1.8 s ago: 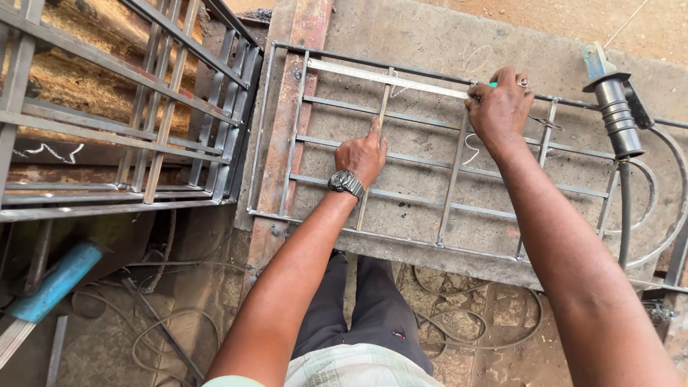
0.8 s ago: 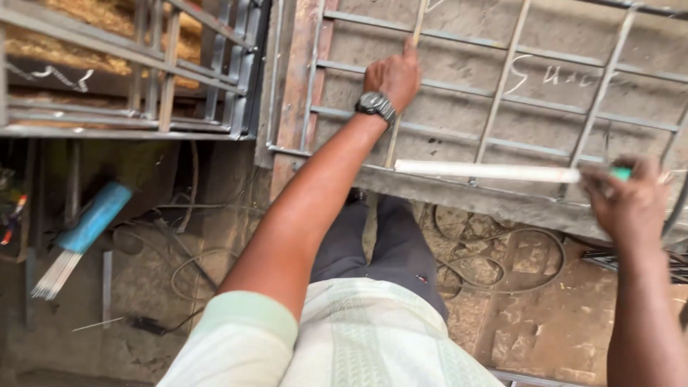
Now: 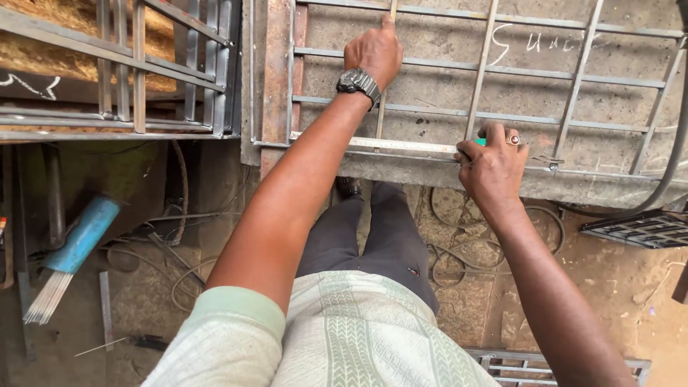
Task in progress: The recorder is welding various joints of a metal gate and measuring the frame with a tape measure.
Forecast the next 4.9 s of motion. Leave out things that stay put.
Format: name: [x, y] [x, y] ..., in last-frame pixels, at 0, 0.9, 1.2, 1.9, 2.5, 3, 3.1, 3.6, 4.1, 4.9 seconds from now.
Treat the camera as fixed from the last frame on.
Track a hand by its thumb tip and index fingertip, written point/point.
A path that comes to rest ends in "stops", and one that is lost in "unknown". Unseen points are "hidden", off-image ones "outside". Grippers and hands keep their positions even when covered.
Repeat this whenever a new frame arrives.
white and green tape measure: [484, 146] [528, 110] outside outside stops
blue and black welding electrode holder: outside outside outside outside outside [670, 8] [612, 15] [528, 37] stops
left hand: [392, 40]/[383, 13] [399, 40]/[387, 18] [400, 43]/[388, 19] [382, 19]/[372, 2] [388, 10]/outside [384, 34]/[371, 23] [377, 33]/[366, 15] [375, 36]/[363, 9] [370, 40]/[367, 45] [376, 28]/[367, 26]
right hand: [457, 156]/[462, 150] [531, 107]/[535, 100] outside outside outside [576, 69]/[621, 6] [538, 75]/[586, 12] [484, 96]/[532, 6] [488, 97]/[529, 9] [488, 95]/[530, 4]

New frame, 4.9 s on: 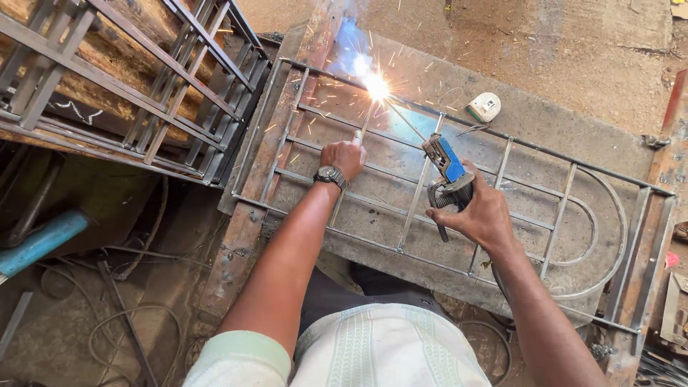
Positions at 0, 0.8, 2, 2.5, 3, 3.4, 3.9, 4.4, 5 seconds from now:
blue and black welding electrode holder: [454, 181] [455, 180] [458, 274] [449, 269] [445, 267] [461, 240] [454, 261] [442, 261] [442, 261]
left hand: [362, 147]/[356, 144] [362, 151]/[357, 131] [351, 136]/[346, 115] [345, 133]/[347, 114] stops
right hand: [431, 215]/[464, 161] [433, 213]/[465, 161] [457, 310]/[464, 281] [444, 305]/[463, 275] [445, 307]/[451, 265] [465, 269]/[460, 242] [450, 298]/[454, 263] [442, 298]/[442, 261] [439, 299]/[445, 265]

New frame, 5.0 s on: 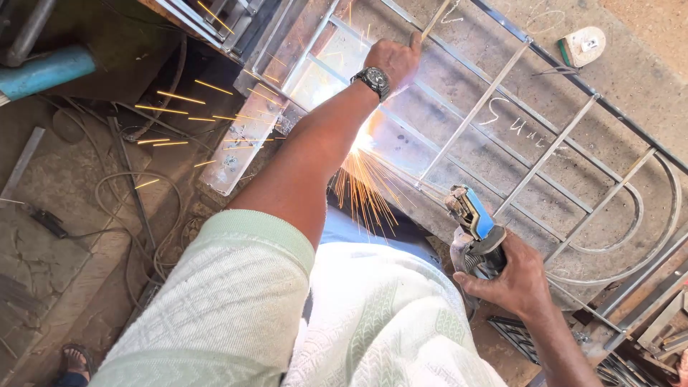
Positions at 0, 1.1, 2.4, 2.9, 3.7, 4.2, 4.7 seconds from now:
blue and black welding electrode holder: [483, 239] [482, 237] [564, 292] outside outside [602, 357] [554, 338]
left hand: [405, 57]/[416, 30] [408, 59]/[414, 29] [407, 49]/[415, 20] [422, 93]/[410, 81] [216, 279]/[232, 283] unknown
right hand: [462, 275]/[480, 242] [464, 273]/[468, 238] [515, 300]/[547, 280] outside outside [618, 339]/[617, 337] [563, 321]/[553, 314]

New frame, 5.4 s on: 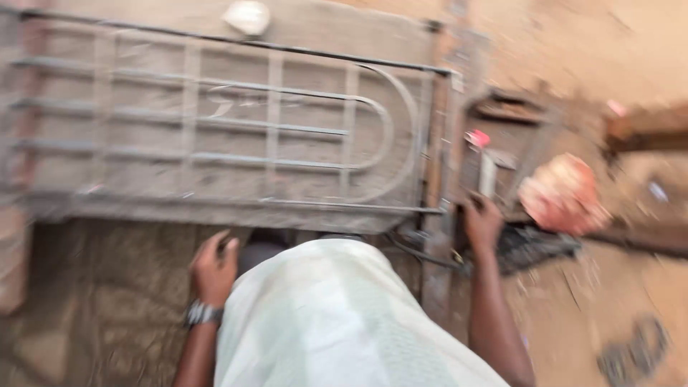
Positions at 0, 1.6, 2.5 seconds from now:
left hand: [233, 241]/[225, 232] [241, 329]/[226, 329] [162, 202]/[151, 178]
right hand: [466, 199]/[472, 191] [476, 67]/[478, 62] unknown

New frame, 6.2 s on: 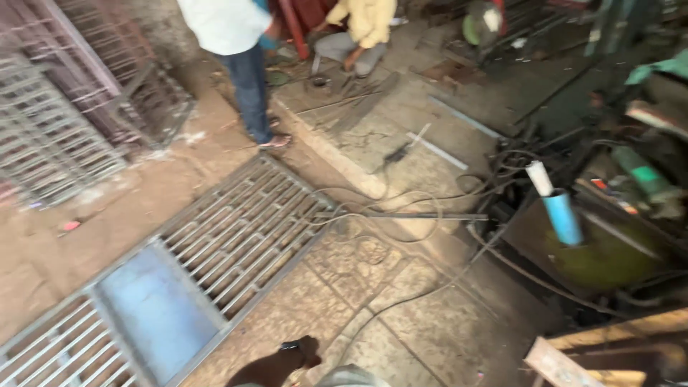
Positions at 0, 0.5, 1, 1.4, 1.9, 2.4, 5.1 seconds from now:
left hand: [318, 360]/[311, 355] [335, 377]/[331, 364] [321, 357]/[320, 345] [371, 350]/[376, 341] outside outside unknown

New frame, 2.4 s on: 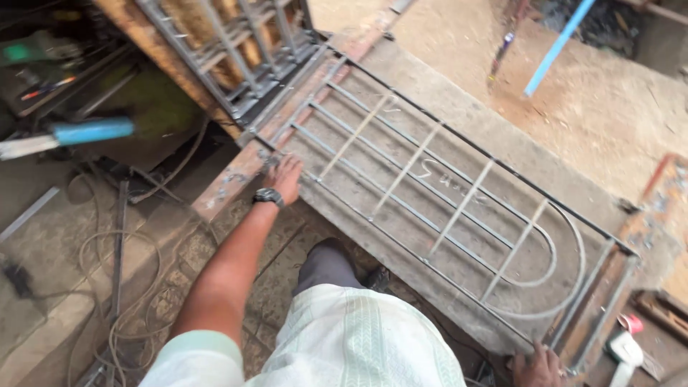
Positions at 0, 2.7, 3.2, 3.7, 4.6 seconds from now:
metal gate frame with arched bars: [428, 193] [455, 161] [457, 164] [439, 180] [454, 181]
right hand: [518, 352]/[535, 342] [570, 300]/[566, 298] [548, 333]/[542, 330] [547, 330]/[541, 331] [667, 375]/outside

